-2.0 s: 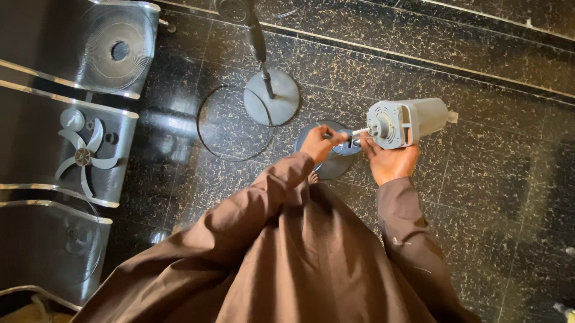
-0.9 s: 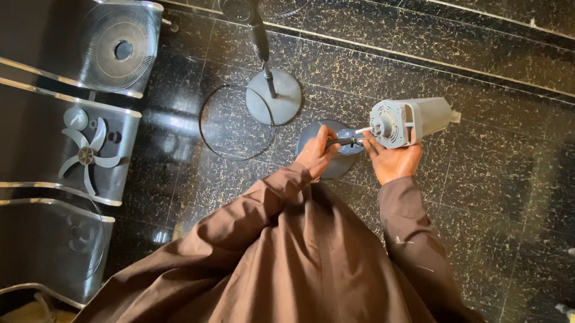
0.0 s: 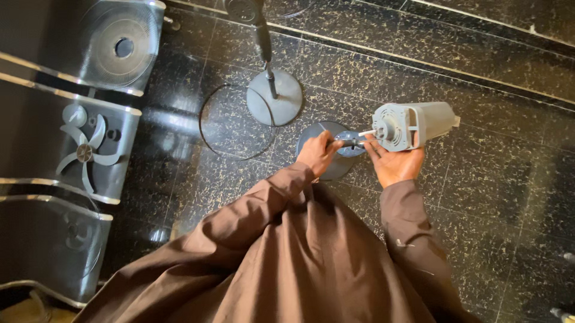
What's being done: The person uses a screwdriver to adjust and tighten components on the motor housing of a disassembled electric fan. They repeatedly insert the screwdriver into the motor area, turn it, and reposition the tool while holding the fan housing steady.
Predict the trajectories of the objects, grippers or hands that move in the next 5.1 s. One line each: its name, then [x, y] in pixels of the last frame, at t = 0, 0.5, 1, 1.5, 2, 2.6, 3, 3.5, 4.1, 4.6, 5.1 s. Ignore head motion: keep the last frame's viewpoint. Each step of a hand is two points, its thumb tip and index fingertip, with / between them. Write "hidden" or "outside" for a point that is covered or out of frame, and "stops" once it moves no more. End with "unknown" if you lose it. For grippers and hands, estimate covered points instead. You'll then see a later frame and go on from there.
dark-handled screwdriver: [352, 144] [349, 147] [349, 148] [349, 148] [345, 150] [345, 152] [340, 149] [341, 147] [338, 149] [342, 148] [345, 150]
left hand: [339, 144]/[329, 145] [339, 153]/[329, 140] [341, 155]/[331, 146] [340, 153]/[334, 155] [331, 153]/[325, 162] [330, 159]/[323, 157] [327, 146]/[322, 160] [329, 145]/[325, 164] [326, 148]/[322, 163] [328, 144]/[324, 150] [335, 162]/[329, 147]
right hand: [418, 132]/[392, 120] [417, 132]/[392, 120] [372, 161]/[362, 151] [358, 147]/[352, 143] [363, 143]/[357, 143] [353, 142]/[348, 144] [346, 147]/[346, 145] [349, 145]/[347, 144] [349, 142]/[343, 143] [362, 141]/[350, 135] [381, 144]/[370, 139]

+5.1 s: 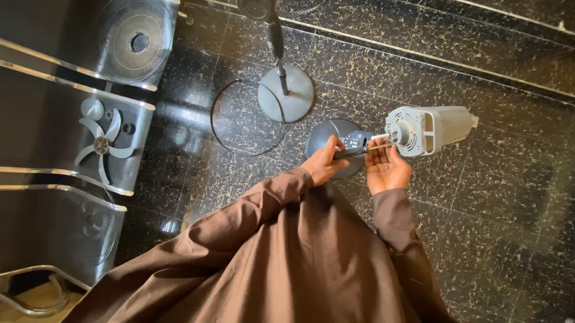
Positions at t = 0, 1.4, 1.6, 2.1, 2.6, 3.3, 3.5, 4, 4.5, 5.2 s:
dark-handled screwdriver: [358, 151] [360, 153] [358, 153] [335, 148] [323, 143] [315, 143] [314, 143] [311, 149] [272, 164] [137, 214]
pedestal fan with light grey motor housing: [427, 129] [422, 127] [421, 126] [422, 125] [446, 124] stops
left hand: [348, 162]/[342, 148] [342, 159]/[340, 158] [341, 161]/[340, 158] [316, 158]/[315, 158] [306, 155]/[304, 154] [299, 154]/[297, 155] [298, 154]/[296, 156] [295, 159]/[294, 160] [258, 180]/[259, 181] [141, 233]/[148, 230]
right hand: [396, 145]/[384, 140] [395, 144]/[386, 137] [394, 143]/[384, 136] [397, 142]/[390, 138] [400, 139]/[394, 135] [411, 137]/[405, 134] [412, 136]/[407, 133] [391, 140]/[386, 141] [329, 142]/[325, 144] [165, 154]/[165, 155]

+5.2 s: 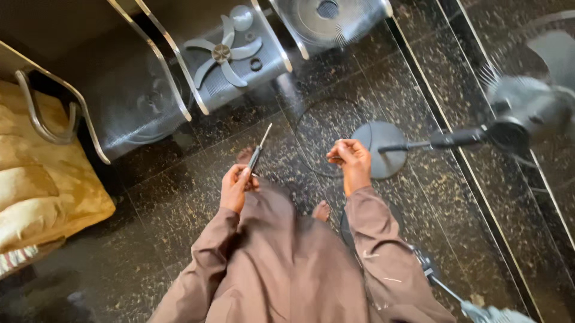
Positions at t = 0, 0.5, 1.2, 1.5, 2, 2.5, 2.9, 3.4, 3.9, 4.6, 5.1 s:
dark-handled screwdriver: [258, 153] [219, 83] [223, 80] [227, 77] [251, 67] [317, 133] [367, 235] [391, 256] [426, 243] [431, 245] [429, 255]
small metal screw: hidden [264, 69] [255, 55] hidden hidden hidden hidden hidden hidden hidden hidden
left hand: [247, 170]/[251, 171] [209, 98]/[210, 96] [217, 88]/[218, 89] [221, 87]/[221, 87] [234, 73]/[238, 76] [297, 133]/[298, 139] [346, 231]/[346, 232] [370, 259]/[381, 256] [397, 227]/[398, 227] [403, 223]/[411, 221] [390, 228]/[402, 225]
right hand: [341, 145]/[338, 144] [263, 68]/[264, 70] [255, 54]/[258, 56] [260, 55]/[260, 59] [289, 53]/[284, 54] [347, 132]/[340, 125] [382, 241]/[368, 224] [391, 253]/[391, 242] [442, 249]/[436, 237] [444, 252]/[445, 242] [441, 262]/[447, 249]

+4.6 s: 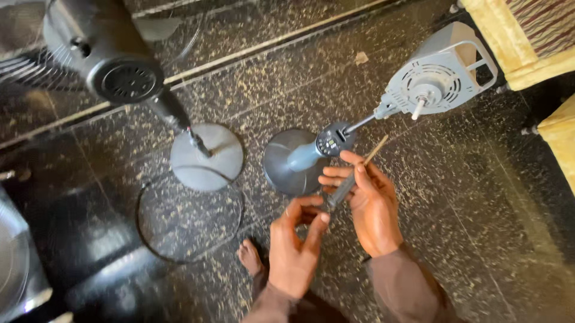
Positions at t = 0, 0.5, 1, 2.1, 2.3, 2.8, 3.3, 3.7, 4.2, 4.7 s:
dark-handled screwdriver: [353, 178] [364, 178] [369, 174] [369, 179] [373, 181] [407, 191] [420, 195] [443, 156] [481, 97] [434, 106]
left hand: [326, 217]/[320, 202] [329, 221]/[323, 204] [345, 214]/[337, 203] [345, 215]/[337, 208] [344, 215]/[336, 209] [348, 219]/[342, 216] [404, 218]/[396, 211] [424, 187]/[414, 182] [441, 130]/[428, 121] [428, 99]/[430, 107]
right hand: [362, 163]/[342, 153] [375, 168]/[352, 152] [383, 164]/[356, 149] [380, 171]/[358, 154] [383, 172]/[362, 157] [408, 189]/[388, 174] [418, 198]/[400, 183] [445, 161]/[418, 162] [488, 107]/[462, 107] [452, 113]/[426, 92]

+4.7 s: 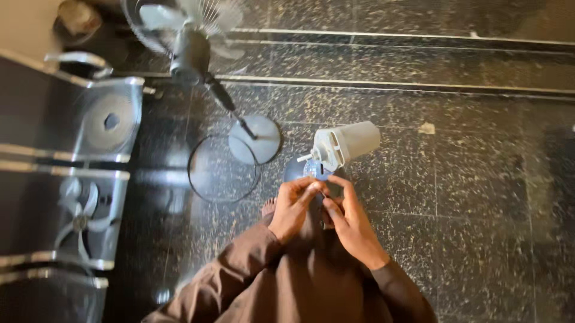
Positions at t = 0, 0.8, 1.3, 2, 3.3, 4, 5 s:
dark-handled screwdriver: [323, 191] [338, 200] [345, 196] [347, 201] [337, 188] [387, 160] [365, 151]
left hand: [320, 184]/[325, 191] [317, 206]/[328, 194] [320, 202]/[324, 196] [323, 203]/[325, 198] [317, 196]/[316, 188] [309, 162]/[292, 146] [329, 162]/[300, 145]
right hand: [326, 201]/[328, 180] [340, 203]/[335, 191] [346, 202]/[343, 188] [345, 204]/[347, 197] [340, 194]/[337, 185] [386, 160]/[387, 160] [354, 156]/[359, 151]

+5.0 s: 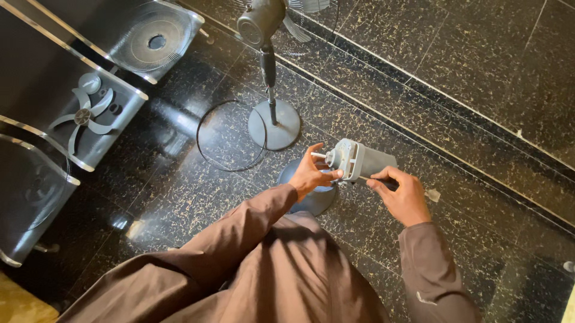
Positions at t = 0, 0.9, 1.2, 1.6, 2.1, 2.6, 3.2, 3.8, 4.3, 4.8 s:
dark-handled screwdriver: [379, 181] [380, 185] [372, 193] [376, 190] [372, 192] [378, 192] [386, 190] [382, 189] [387, 196] [379, 194]
left hand: [340, 174]/[321, 145] [343, 176]/[328, 148] [344, 177]/[328, 148] [342, 178]/[330, 150] [342, 177]/[332, 151] [345, 190]/[334, 153] [342, 181]/[335, 163] stops
right hand: [367, 180]/[374, 178] [368, 186]/[378, 183] [367, 193]/[372, 195] [370, 191]/[378, 190] [367, 192]/[370, 197] [367, 190]/[377, 188] [379, 189]/[384, 187] [378, 187]/[384, 186] [378, 194]/[382, 190] [379, 194]/[383, 193]

